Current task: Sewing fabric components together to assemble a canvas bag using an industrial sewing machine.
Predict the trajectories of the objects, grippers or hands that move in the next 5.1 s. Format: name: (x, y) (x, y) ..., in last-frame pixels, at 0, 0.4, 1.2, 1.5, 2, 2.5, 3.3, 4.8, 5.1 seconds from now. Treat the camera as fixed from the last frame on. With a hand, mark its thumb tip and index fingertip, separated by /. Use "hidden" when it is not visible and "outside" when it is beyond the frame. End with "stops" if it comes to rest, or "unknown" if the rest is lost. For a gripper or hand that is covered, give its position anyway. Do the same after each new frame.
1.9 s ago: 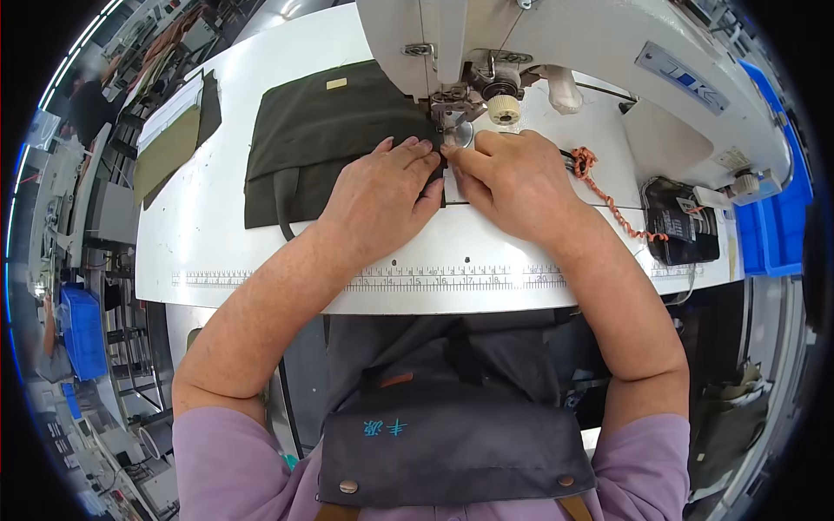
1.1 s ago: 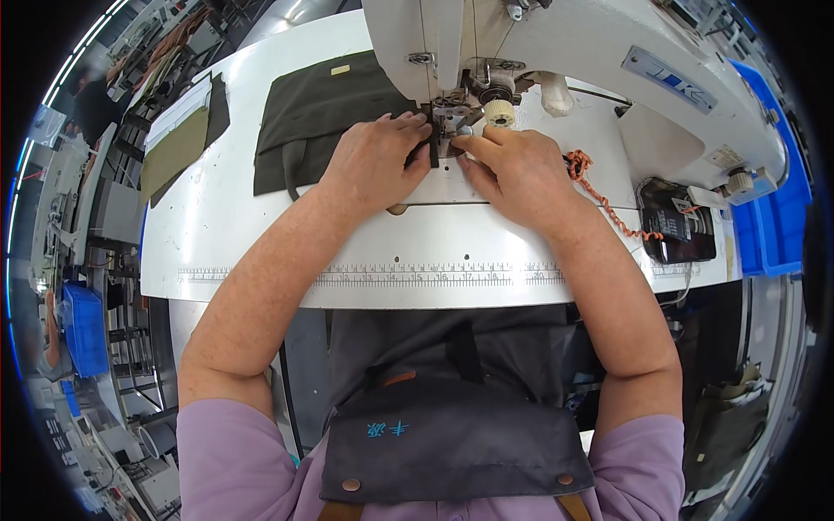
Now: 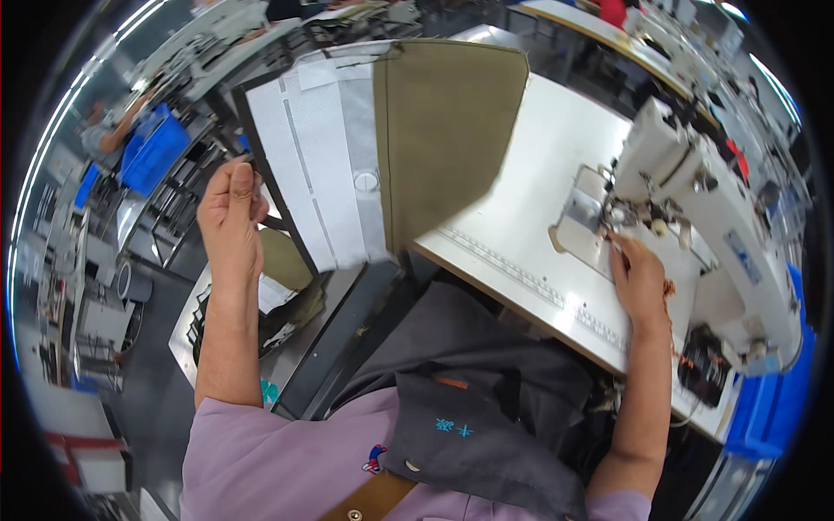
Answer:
dark green canvas bag piece with olive and white lining: (384, 150) (300, 225) (231, 258) (275, 261) (283, 259) (273, 277) (265, 270) stops
olive and white lined canvas bag piece: (385, 79) (385, 79) (385, 79) (385, 79) (385, 79) (385, 79) (383, 79) (292, 63) hidden
left hand: (238, 163)/(255, 159) (195, 238)/(216, 241) (166, 272)/(178, 275) (219, 267)/(227, 274) (227, 261)/(235, 268) (222, 275)/(215, 278) (443, 80)/(430, 71) (287, 12)/(310, 12) unknown
right hand: (615, 251)/(612, 236) (625, 248)/(618, 233) (641, 243)/(636, 231) (646, 246)/(642, 235) (647, 250)/(644, 238) (646, 250)/(641, 237) (628, 268)/(622, 256) (620, 319)/(622, 307) (652, 450)/(658, 440)

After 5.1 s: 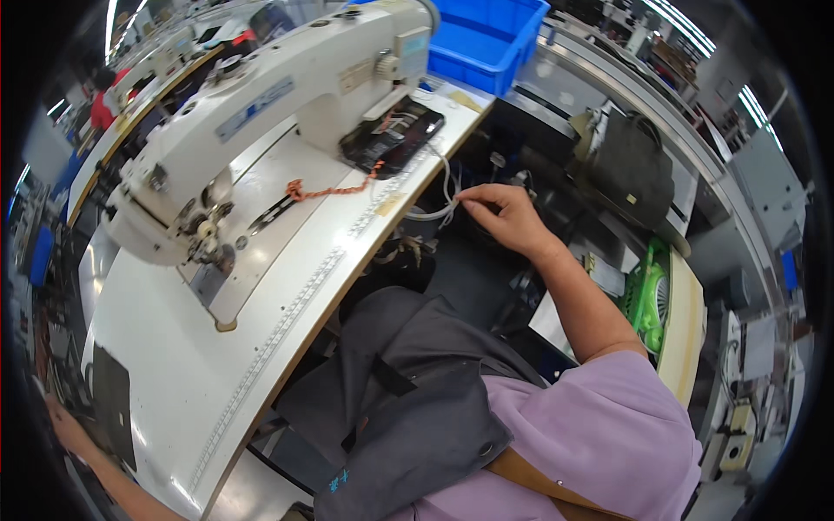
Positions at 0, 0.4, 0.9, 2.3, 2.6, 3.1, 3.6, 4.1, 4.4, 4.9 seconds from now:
stack of dark green canvas bag pieces: (625, 169) (625, 169) (613, 172) (672, 164) (647, 210) (403, 293) (120, 450) (114, 426) (103, 409) (99, 401)
dark green canvas bag piece with handle and gold label: (633, 172) (633, 172) (619, 176) (705, 190) (705, 250) (490, 328) (145, 402) (131, 413) (122, 400) (119, 398)
right hand: (469, 205)/(460, 197) (671, 180)/(675, 176) (669, 174)/(649, 184) (688, 197)/(663, 188) (663, 202)/(629, 195) (441, 188)/(392, 217) (87, 308)/(98, 351) (166, 420)/(144, 396) (167, 424)/(149, 402) (167, 428)/(148, 408)

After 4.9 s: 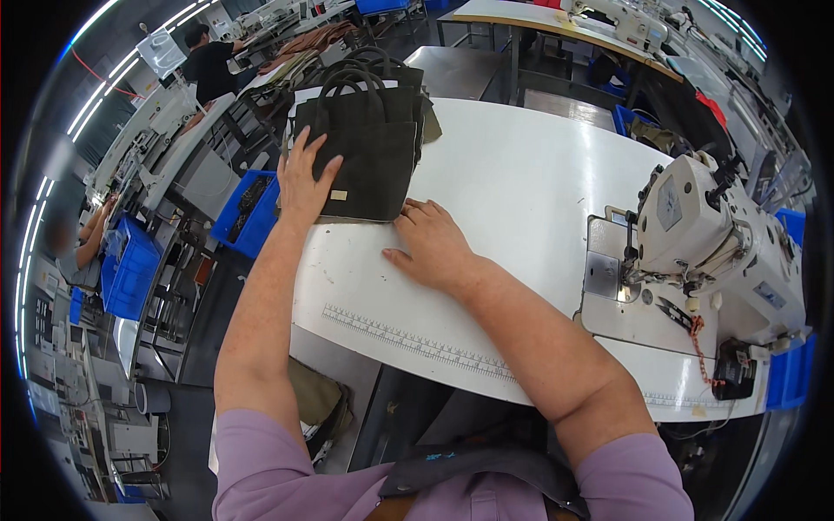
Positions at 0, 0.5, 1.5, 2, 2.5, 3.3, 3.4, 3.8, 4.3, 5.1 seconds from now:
dark green canvas bag piece with handle and gold label: (361, 156) (358, 160) (360, 176) (349, 168) (342, 194) (508, 317) (504, 311) (521, 335) (521, 354) (539, 359)
left hand: (342, 159)/(321, 133) (355, 122)/(338, 98) (344, 167)/(338, 151) (336, 176)/(343, 157) (309, 166)/(300, 157) (538, 252)/(529, 237) (546, 266)/(540, 249) (594, 329)/(584, 300) (587, 346)/(583, 329) (591, 354)/(571, 349)
right hand: (389, 250)/(396, 215) (386, 252)/(394, 215) (413, 185)/(410, 161) (352, 125)/(347, 136) (378, 191)/(378, 175) (611, 373)/(598, 366) (628, 357)/(618, 348) (661, 306)/(666, 292) (658, 300)/(664, 289) (595, 341)/(585, 362)

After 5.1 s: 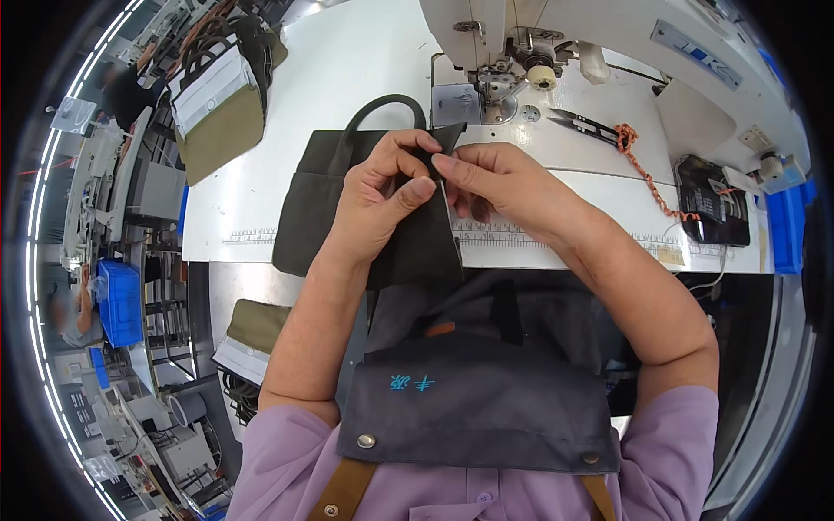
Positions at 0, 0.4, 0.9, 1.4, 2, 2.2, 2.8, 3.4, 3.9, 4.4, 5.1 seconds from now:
dark green canvas bag piece with handle and gold label: (369, 208) (374, 213) (400, 210) (399, 210) (393, 212) (392, 210) (393, 215) (396, 210) (397, 207) (408, 202) (398, 207)
left hand: (431, 186)/(420, 190) (461, 196)/(446, 184) (479, 178)/(466, 175) (475, 171)/(466, 162) (465, 151)/(468, 111) (458, 166)/(472, 128) (472, 216)/(480, 163) (483, 227)/(479, 165) (477, 178)/(473, 161) (476, 166)/(468, 160) (466, 191)/(470, 161)
right hand: (438, 171)/(450, 202) (453, 174)/(482, 191) (508, 162)/(511, 162) (515, 175)/(503, 167) (502, 186)/(496, 163) (501, 184)/(497, 162) (506, 181)/(500, 159) (508, 182)/(491, 153) (504, 180)/(492, 143) (505, 179)/(495, 144) (512, 178)/(502, 166)

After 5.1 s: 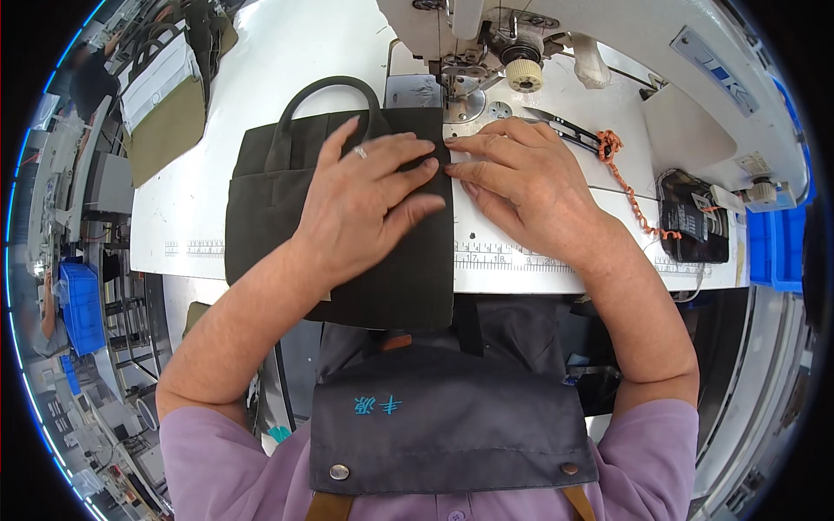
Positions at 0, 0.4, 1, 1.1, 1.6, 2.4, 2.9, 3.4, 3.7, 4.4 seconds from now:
dark green canvas bag piece with handle and gold label: (343, 218) (342, 214) (346, 166) (345, 166) (345, 162) (345, 152) (346, 148) (347, 152) (347, 149) (348, 143)
left hand: (421, 198)/(427, 164) (422, 210)/(434, 162) (435, 144)/(435, 110) (435, 142)/(435, 109) (436, 140)/(437, 104) (434, 130)/(438, 95) (434, 127)/(438, 92) (433, 137)/(440, 99) unknown
right hand: (475, 185)/(464, 172) (473, 190)/(462, 174) (471, 156)/(469, 119) (474, 152)/(471, 115) (486, 131)/(469, 109) (491, 96)/(489, 98) (538, 46)/(512, 70) (532, 44)/(505, 68) (524, 60)/(504, 78) (493, 109)/(494, 106)

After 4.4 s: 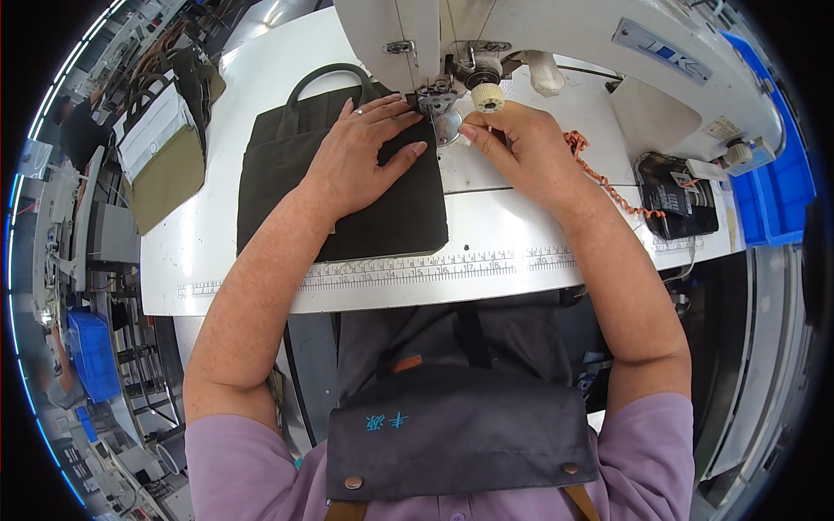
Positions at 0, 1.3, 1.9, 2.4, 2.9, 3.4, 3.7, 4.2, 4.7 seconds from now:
dark green canvas bag piece with handle and gold label: (341, 177) (329, 173) (333, 171) (336, 170) (337, 165) (339, 166) (335, 169) (335, 146) (336, 148)
left hand: (417, 148)/(413, 115) (400, 227)/(407, 163) (385, 141)/(393, 140) (403, 180)/(423, 151) (367, 200)/(424, 159) (402, 229)/(428, 165) (403, 233)/(428, 166) (410, 198)/(426, 140) (414, 200)/(427, 187)
right hand: (469, 128)/(470, 125) (454, 181)/(445, 161) (429, 193)/(434, 150) (437, 202)/(453, 168) (439, 203)/(455, 166) (452, 193)/(453, 157) (452, 191)/(446, 152) (455, 171)/(451, 133) (481, 198)/(466, 195)

